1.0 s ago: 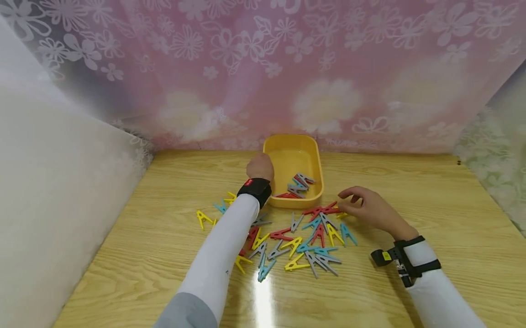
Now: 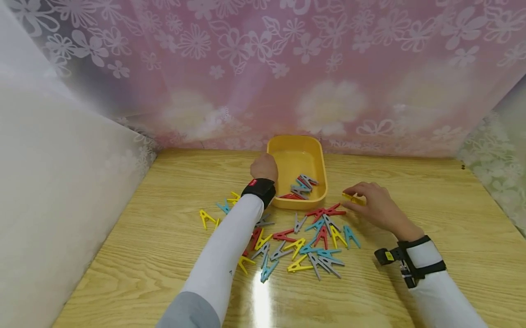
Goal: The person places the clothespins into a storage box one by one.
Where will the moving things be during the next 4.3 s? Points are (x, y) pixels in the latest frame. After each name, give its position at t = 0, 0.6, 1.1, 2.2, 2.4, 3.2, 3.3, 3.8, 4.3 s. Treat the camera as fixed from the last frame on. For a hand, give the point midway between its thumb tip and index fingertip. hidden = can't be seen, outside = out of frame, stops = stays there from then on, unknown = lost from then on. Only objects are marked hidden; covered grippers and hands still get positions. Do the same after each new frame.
yellow clothespin: (354, 198) (319, 179) (305, 194) stops
red clothespin: (334, 211) (334, 211) (334, 211) (334, 208) (336, 206) (325, 165) (317, 164) (283, 177) (283, 177)
right hand: (346, 199) (313, 180) (323, 182) (344, 208) (347, 207) (332, 170) (325, 169) (305, 171) (326, 176)

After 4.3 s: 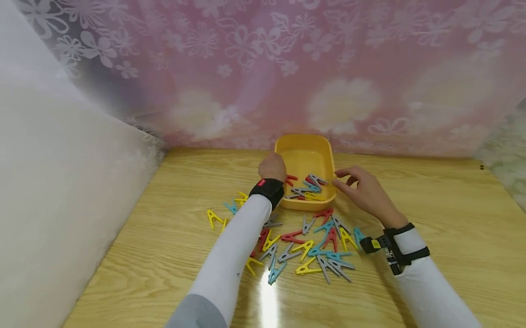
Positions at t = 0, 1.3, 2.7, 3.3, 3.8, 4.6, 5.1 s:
blue clothespin: (359, 236) (359, 236) (362, 229) (353, 184) (294, 184) stops
right hand: (337, 179) (365, 245) (372, 240) (361, 192) (333, 175) (359, 222) (357, 244)

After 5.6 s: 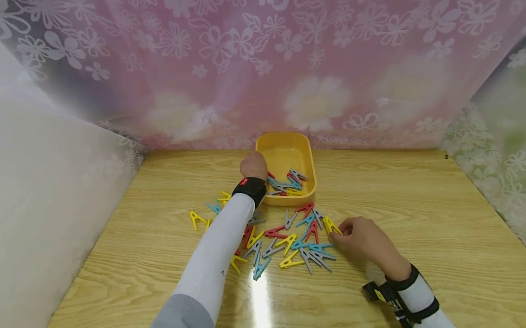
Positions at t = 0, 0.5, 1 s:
yellow clothespin: (331, 225) (325, 183) (284, 174)
right hand: (337, 236) (331, 193) (302, 176)

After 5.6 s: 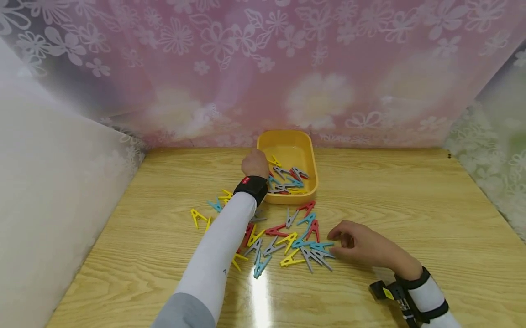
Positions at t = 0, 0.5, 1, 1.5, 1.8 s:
blue clothespin: (320, 246) (321, 245) (323, 238) (303, 176) (289, 181)
right hand: (333, 243) (333, 246) (336, 239) (315, 183) (313, 182)

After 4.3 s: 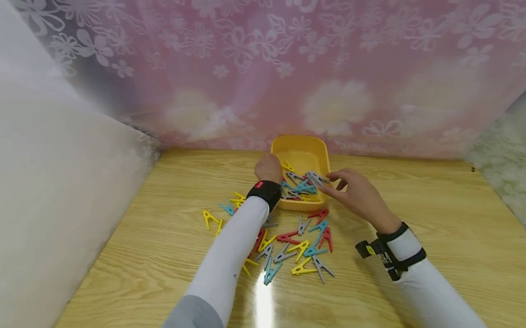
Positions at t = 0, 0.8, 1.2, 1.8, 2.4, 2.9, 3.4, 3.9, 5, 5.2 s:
gray clothespin: (321, 267) (321, 267) (321, 267) (321, 261) (335, 221) (307, 189) hidden hidden hidden hidden
yellow clothespin: (302, 268) (302, 268) (302, 268) (302, 268) (302, 268) (302, 268) (302, 268) (302, 268) (311, 264) (320, 243)
right hand: (327, 185) (340, 229) (333, 258) (330, 271) (340, 229) (324, 186) (330, 213) (315, 250) (325, 265) (334, 245)

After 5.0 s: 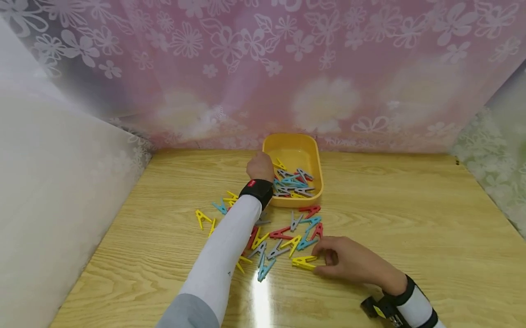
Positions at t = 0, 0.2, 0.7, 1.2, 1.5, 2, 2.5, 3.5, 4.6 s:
yellow clothespin: (303, 262) (311, 242) (314, 185) (309, 162) (291, 167) stops
red clothespin: (318, 231) (318, 231) (318, 231) (318, 231) (318, 231) (318, 231) (318, 231) (324, 228) (344, 186)
right hand: (317, 263) (325, 243) (327, 190) (318, 169) (316, 170) (327, 192) (327, 229) (330, 239) (350, 197)

